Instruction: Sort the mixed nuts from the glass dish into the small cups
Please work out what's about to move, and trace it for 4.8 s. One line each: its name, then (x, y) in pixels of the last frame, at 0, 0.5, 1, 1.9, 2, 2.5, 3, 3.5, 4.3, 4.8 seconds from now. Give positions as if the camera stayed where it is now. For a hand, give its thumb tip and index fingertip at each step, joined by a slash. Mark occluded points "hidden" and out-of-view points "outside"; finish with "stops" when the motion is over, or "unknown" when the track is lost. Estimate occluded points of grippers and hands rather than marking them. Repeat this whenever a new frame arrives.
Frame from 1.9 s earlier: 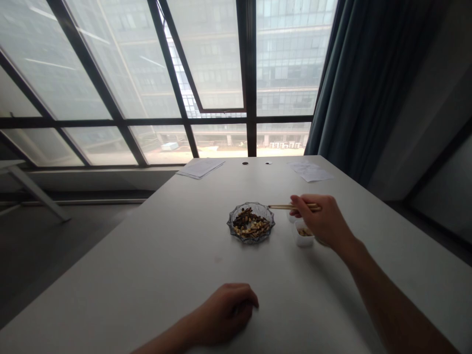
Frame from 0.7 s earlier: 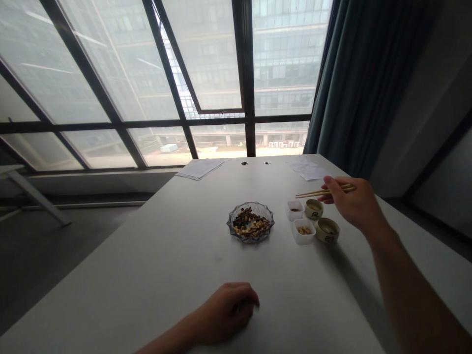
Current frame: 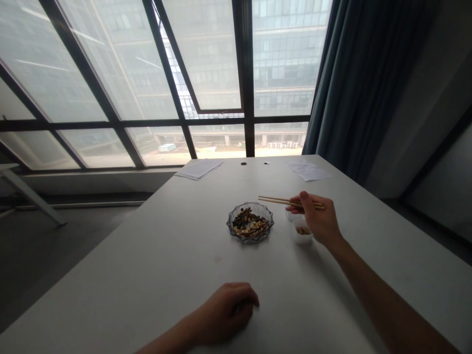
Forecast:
pair of wooden chopsticks: (291, 203) (287, 221) (289, 229) (304, 215) (313, 210) (320, 208) (305, 213) (283, 228) (296, 216) (338, 216)
small pale nut: hidden hidden hidden hidden hidden hidden hidden hidden (266, 211) (301, 223)
right hand: (299, 192)/(292, 201) (295, 218)/(288, 222) (291, 218)/(286, 228) (310, 205)/(303, 215) (319, 200)/(312, 209) (323, 196)/(319, 207) (308, 207)/(303, 216) (283, 224)/(280, 231) (298, 209)/(295, 216) (334, 204)/(333, 209)

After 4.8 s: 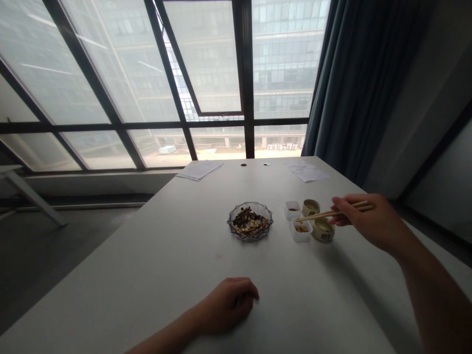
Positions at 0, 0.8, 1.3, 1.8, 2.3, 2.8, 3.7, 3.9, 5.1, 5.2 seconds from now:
pair of wooden chopsticks: (334, 212) (308, 212) (284, 222) (280, 224) (294, 213) (322, 202) (287, 219) (279, 224) (284, 220) (283, 222)
small dark nut: hidden hidden hidden (259, 217) (267, 204) (294, 200) hidden hidden hidden hidden
right hand: (330, 201)/(329, 207) (307, 204)/(304, 213) (284, 218)/(282, 225) (280, 221)/(279, 229) (295, 209)/(292, 214) (321, 194)/(320, 201) (286, 217)/(282, 225) (279, 223)/(277, 231) (285, 216)/(280, 220) (283, 217)/(279, 222)

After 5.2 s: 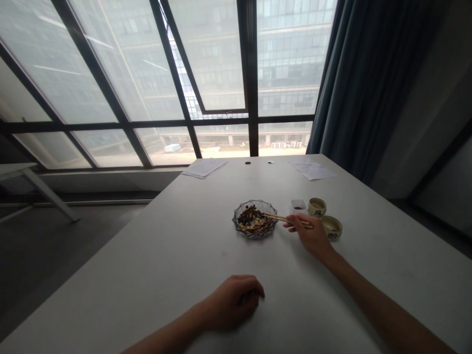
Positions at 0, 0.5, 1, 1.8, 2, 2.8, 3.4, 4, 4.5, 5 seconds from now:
pair of wooden chopsticks: (288, 220) (289, 220) (327, 197) (311, 203) (297, 213) (284, 224) (285, 223) (285, 225) (283, 225) (292, 219)
small dark nut: hidden (266, 214) (291, 191) hidden hidden hidden hidden hidden hidden hidden
right hand: (289, 215)/(284, 220) (290, 215)/(286, 221) (331, 187)/(326, 194) (316, 196)/(310, 203) (297, 208)/(294, 215) (282, 223)/(281, 229) (285, 221)/(284, 230) (283, 224)/(285, 234) (284, 223)/(289, 235) (293, 217)/(297, 230)

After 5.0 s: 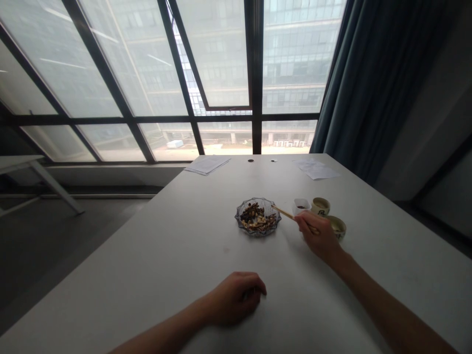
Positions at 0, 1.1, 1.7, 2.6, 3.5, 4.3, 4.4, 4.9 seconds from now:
pair of wooden chopsticks: (296, 218) (359, 208) (310, 213) (293, 219) (302, 214) (366, 206) (362, 207) (355, 203)
small pale nut: hidden hidden hidden hidden (270, 207) (316, 210) (312, 213) hidden
right hand: (298, 216)/(300, 230) (356, 196)/(354, 209) (312, 203)/(307, 213) (295, 210)/(291, 218) (304, 204)/(300, 213) (363, 191)/(362, 197) (361, 192)/(359, 198) (355, 189)/(351, 195)

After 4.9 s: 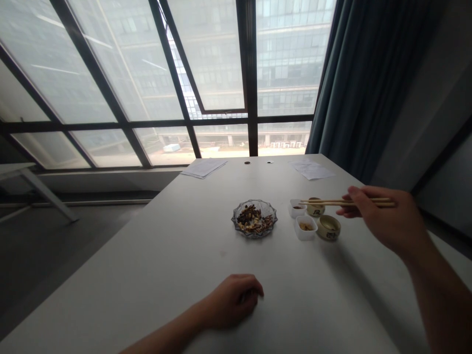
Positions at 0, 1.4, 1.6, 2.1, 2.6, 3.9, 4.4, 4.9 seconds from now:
pair of wooden chopsticks: (347, 203) (280, 224) (281, 224) (284, 223) (337, 192) (286, 219) (284, 221) (283, 223)
small pale nut: hidden hidden hidden (259, 217) (297, 184) hidden hidden hidden
right hand: (345, 188)/(343, 194) (280, 222)/(278, 227) (281, 222)/(279, 228) (284, 219)/(283, 227) (338, 184)/(336, 189) (285, 216)/(284, 222) (283, 219)/(282, 227) (284, 219)/(284, 229)

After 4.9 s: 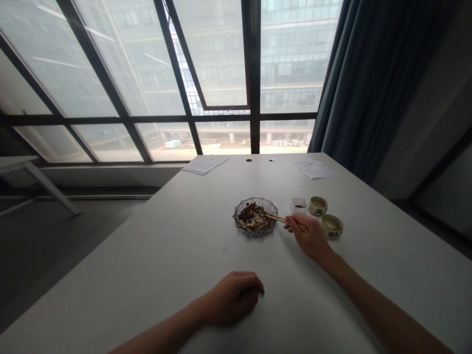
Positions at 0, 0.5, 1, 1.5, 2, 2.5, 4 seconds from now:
pair of wooden chopsticks: (285, 221) (285, 224) (286, 222) (285, 223) (289, 220) (329, 201) (285, 220)
right hand: (286, 217)/(286, 228) (283, 222)/(291, 235) (286, 219)/(292, 232) (285, 222)/(293, 234) (290, 216)/(293, 230) (328, 193)/(327, 205) (286, 221)/(284, 227)

